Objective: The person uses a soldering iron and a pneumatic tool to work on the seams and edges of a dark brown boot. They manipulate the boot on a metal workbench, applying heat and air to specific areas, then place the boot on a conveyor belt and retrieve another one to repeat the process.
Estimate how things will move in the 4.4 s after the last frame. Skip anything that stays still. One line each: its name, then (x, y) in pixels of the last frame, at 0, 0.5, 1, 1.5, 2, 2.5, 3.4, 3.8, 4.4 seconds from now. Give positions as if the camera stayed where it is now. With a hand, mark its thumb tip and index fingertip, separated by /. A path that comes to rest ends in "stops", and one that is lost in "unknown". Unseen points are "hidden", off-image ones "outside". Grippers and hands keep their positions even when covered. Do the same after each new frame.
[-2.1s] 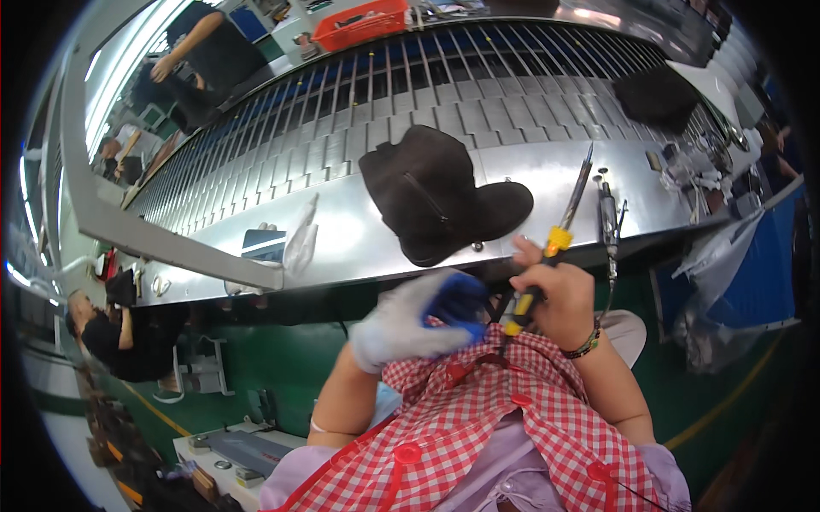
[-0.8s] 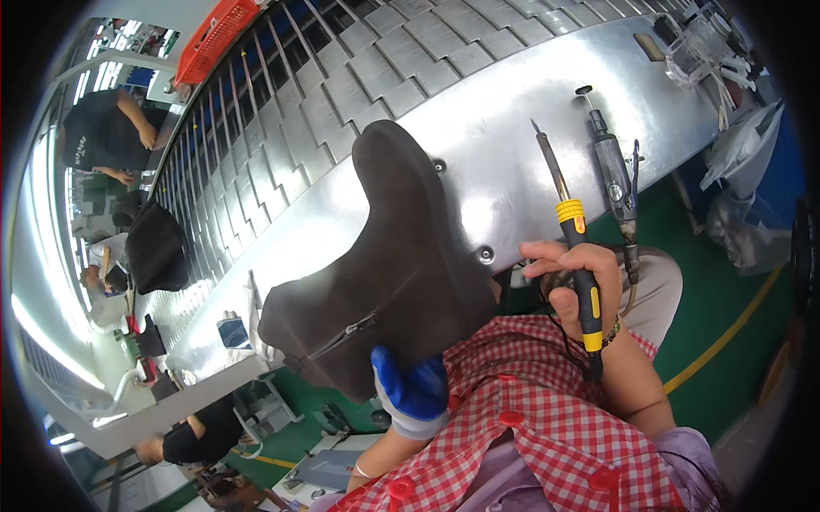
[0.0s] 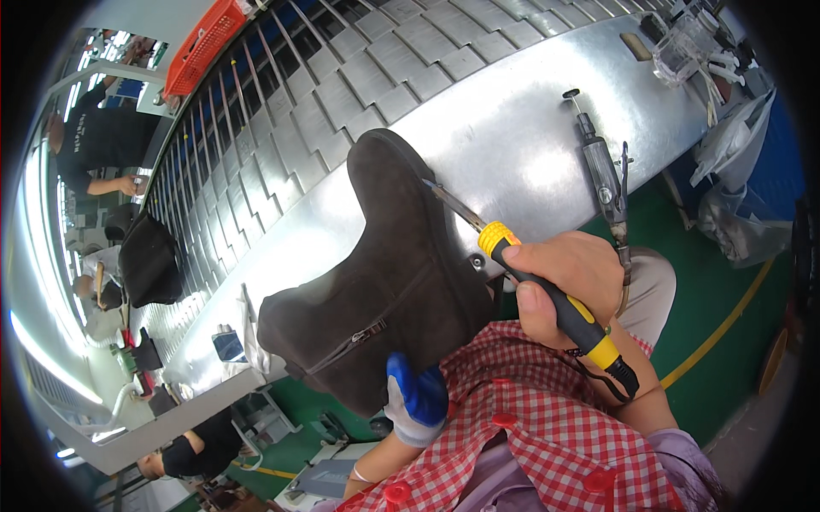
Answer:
dark brown zippered boot: (387, 287) (380, 288) (377, 289) (376, 293) (373, 296) (363, 302) (370, 310) (369, 308) (353, 309)
yellow and black soldering iron: (507, 248) (473, 219) (470, 257) (484, 249) (455, 235) (537, 210) (369, 137) (357, 101) (490, 178)
left hand: (405, 364)/(397, 328) (410, 366)/(391, 343) (420, 361)/(399, 346) (421, 360)/(405, 347) (418, 364)/(405, 354) (386, 365)/(375, 363) (408, 385)/(410, 372) (410, 378)/(406, 372) (393, 373)/(377, 370)
right hand: (511, 284)/(514, 255) (480, 249)/(483, 222) (473, 292)/(472, 270) (491, 285)/(487, 259) (463, 258)/(460, 240) (521, 281)/(536, 231) (364, 208)/(354, 162) (325, 142)/(342, 117) (474, 217)/(471, 205)

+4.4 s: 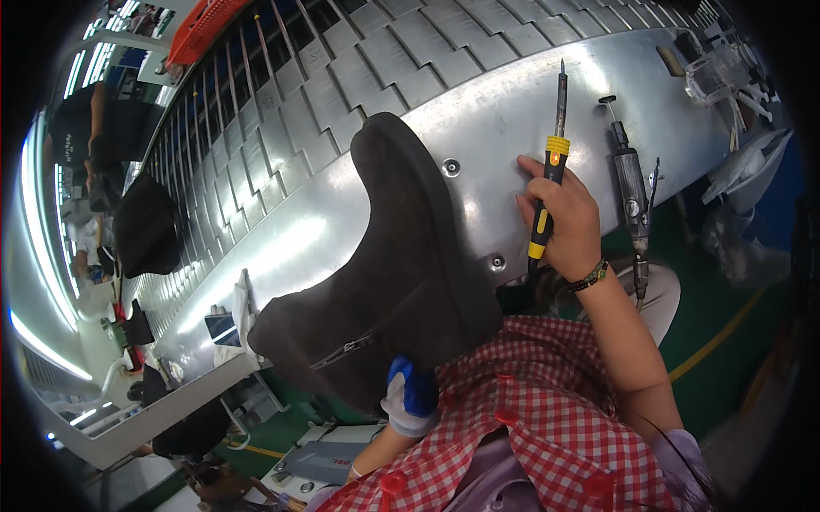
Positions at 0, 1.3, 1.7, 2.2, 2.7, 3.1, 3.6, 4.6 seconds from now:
dark brown zippered boot: (391, 288) (392, 287) (390, 283) (377, 225) outside outside outside outside
dark brown zippered boot: (147, 228) (147, 228) (147, 228) (147, 228) (147, 228) (147, 228) (147, 228) (147, 208)
yellow and black soldering iron: (553, 166) (551, 166) (569, 161) (562, 160) (550, 176) (554, 175) (566, 164) (470, 179)
left hand: (420, 358)/(408, 355) (420, 358)/(397, 355) (514, 335)/(516, 306) (179, 231)/(244, 147) unknown
right hand: (530, 202)/(534, 190) (532, 200)/(530, 184) (543, 182)/(539, 173) (547, 191)/(545, 171) (532, 209)/(533, 198) (539, 210)/(537, 195) (549, 193)/(543, 183) (472, 233)/(462, 225)

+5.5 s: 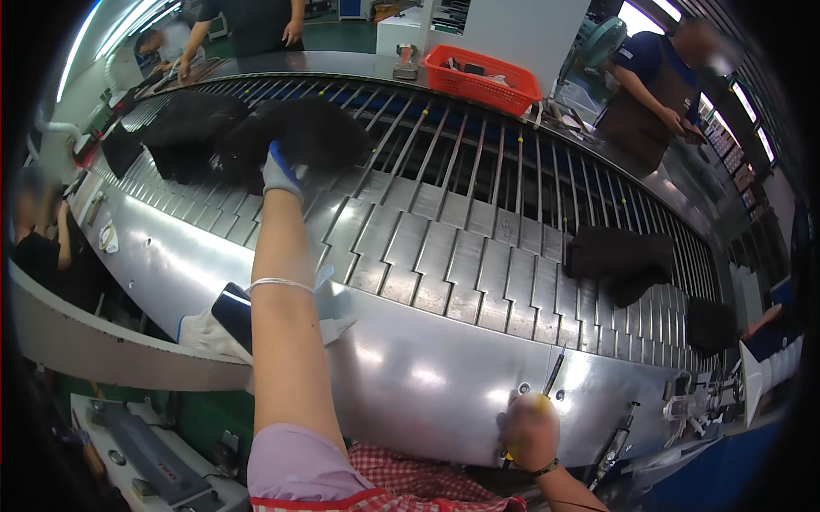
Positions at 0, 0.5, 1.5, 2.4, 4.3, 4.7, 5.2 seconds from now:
dark brown zippered boot: (295, 141) (287, 137) (344, 142) (416, 405) (387, 433) (382, 430) (373, 426)
yellow and black soldering iron: (541, 401) (531, 401) (519, 402) (594, 465) (586, 475) (581, 469) (575, 473)
left hand: (274, 139)/(279, 141) (246, 135)/(248, 148) (314, 120)/(306, 119) (316, 377)/(343, 338) (386, 405)/(358, 374) (382, 399)/(354, 366) (375, 394)/(349, 362)
right hand: (514, 429)/(517, 421) (507, 432)/(511, 423) (497, 425)/(496, 415) (561, 467)/(577, 471) (602, 477)/(593, 472) (598, 472)/(588, 468) (590, 475)/(582, 471)

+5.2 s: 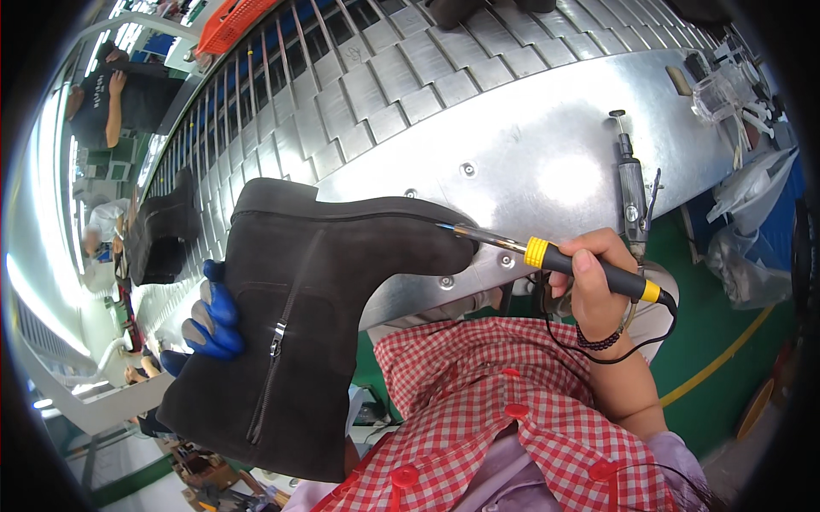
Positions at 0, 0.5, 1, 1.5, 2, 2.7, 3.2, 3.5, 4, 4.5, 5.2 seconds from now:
dark brown zippered boot: (295, 307) (290, 307) (287, 303) (281, 307) (266, 290) (250, 260) (248, 262) (247, 262) (260, 227) (261, 236) (258, 240)
yellow and black soldering iron: (547, 256) (553, 262) (560, 277) (530, 262) (537, 292) (507, 250) (504, 275) (514, 311) (573, 289) (532, 291) (529, 304)
left hand: (261, 287)/(224, 282) (256, 292)/(222, 284) (260, 301)/(228, 293) (249, 303)/(219, 295) (242, 275)/(215, 265) (270, 247)/(244, 222) (255, 245)/(232, 231) (259, 245)/(236, 227) (252, 187)/(227, 166) (242, 187)/(217, 169) (233, 194)/(210, 174)
right hand: (575, 253)/(565, 248) (583, 261)/(572, 256) (584, 277)/(575, 272) (555, 260)/(548, 256) (545, 310)/(548, 293) (516, 266)/(519, 251) (509, 293)/(513, 283) (521, 328)/(525, 317) (607, 299)/(598, 283) (549, 307)/(552, 291) (544, 319)/(545, 304)

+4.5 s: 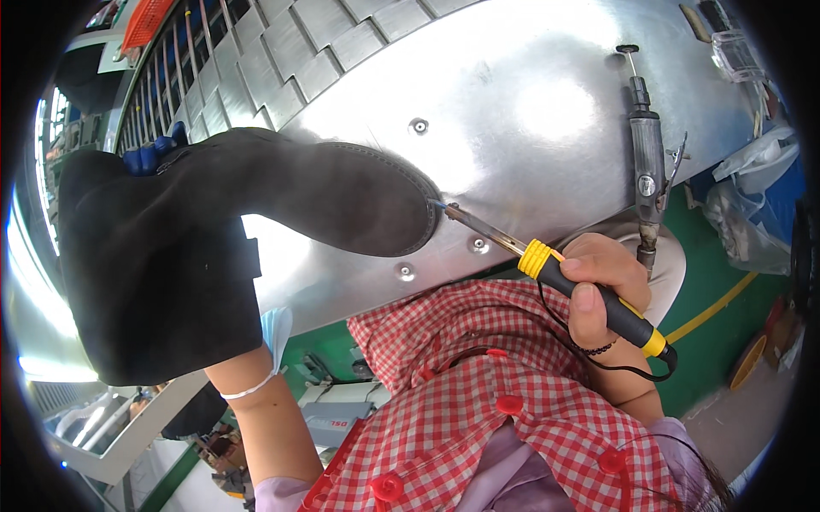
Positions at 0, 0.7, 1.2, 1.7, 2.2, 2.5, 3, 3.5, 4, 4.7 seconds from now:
dark brown zippered boot: (205, 230) (202, 235) (200, 237) (198, 238) (197, 239) (206, 239) (206, 239) (206, 239) (241, 219) (238, 247)
yellow and black soldering iron: (545, 265) (541, 279) (535, 263) (576, 285) (610, 289) (651, 325) (262, 492) (130, 126) (142, 122) (100, 175)
gray pneumatic grinder: (648, 154) (648, 154) (648, 154) (648, 154) (648, 154) (648, 154) (648, 154) (639, 146) (652, 210) (579, 305)
left hand: (172, 177)/(141, 165) (163, 188)/(134, 173) (165, 190)/(136, 173) (165, 197)/(140, 177) (175, 220)/(150, 194) (133, 285)/(132, 263) (339, 495)/(254, 424) (154, 181)/(140, 164) (174, 176)/(159, 157) (138, 200)/(156, 192)
right hand: (565, 285)/(569, 266) (558, 298)/(560, 280) (553, 284)/(554, 266) (592, 335)/(598, 290) (559, 338)/(588, 317) (595, 354)/(604, 366) (339, 472)/outside (632, 188)/(667, 171) (634, 258)/(631, 205) (576, 374)/(560, 255)

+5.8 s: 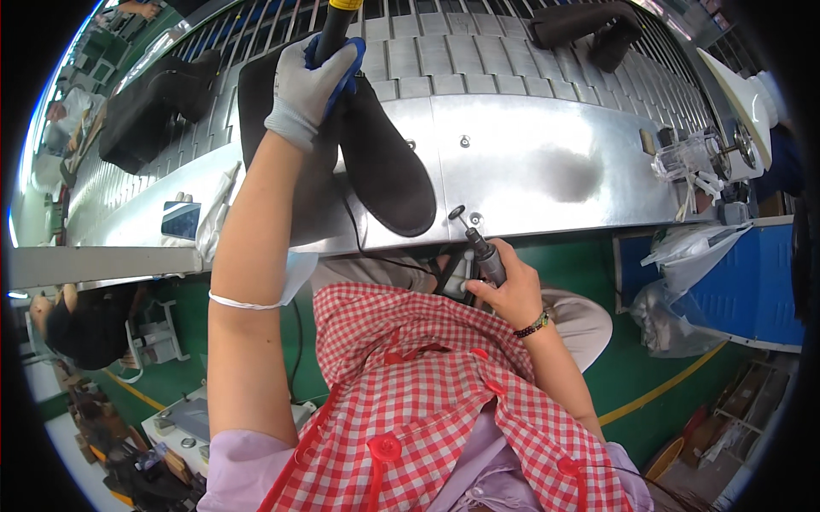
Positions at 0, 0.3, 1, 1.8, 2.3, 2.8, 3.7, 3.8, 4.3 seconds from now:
dark brown zippered boot: (346, 147) (338, 155) (333, 157) (330, 159) (328, 161) (324, 162) (321, 164) (322, 165) hidden
yellow and black soldering iron: (340, 15) (332, 24) (326, 30) (320, 35) (317, 37) (312, 39) (310, 40) (310, 40) hidden
gray pneumatic grinder: (488, 261) (470, 274) (442, 268) (437, 273) (438, 273) (431, 275) (425, 278) (426, 277) (420, 281)
left hand: (359, 48)/(356, 53) (350, 56)/(347, 64) (341, 58)/(345, 61) (338, 57)/(343, 60) (335, 58)/(338, 66) (332, 60)/(334, 68) (327, 60)/(330, 62) (327, 61)/(330, 62) unknown
right hand: (462, 284)/(489, 243) (447, 302)/(473, 257) (423, 298)/(450, 251) (417, 301)/(443, 254) (417, 300)/(443, 255) (410, 301)/(438, 258) (404, 303)/(433, 262) stops

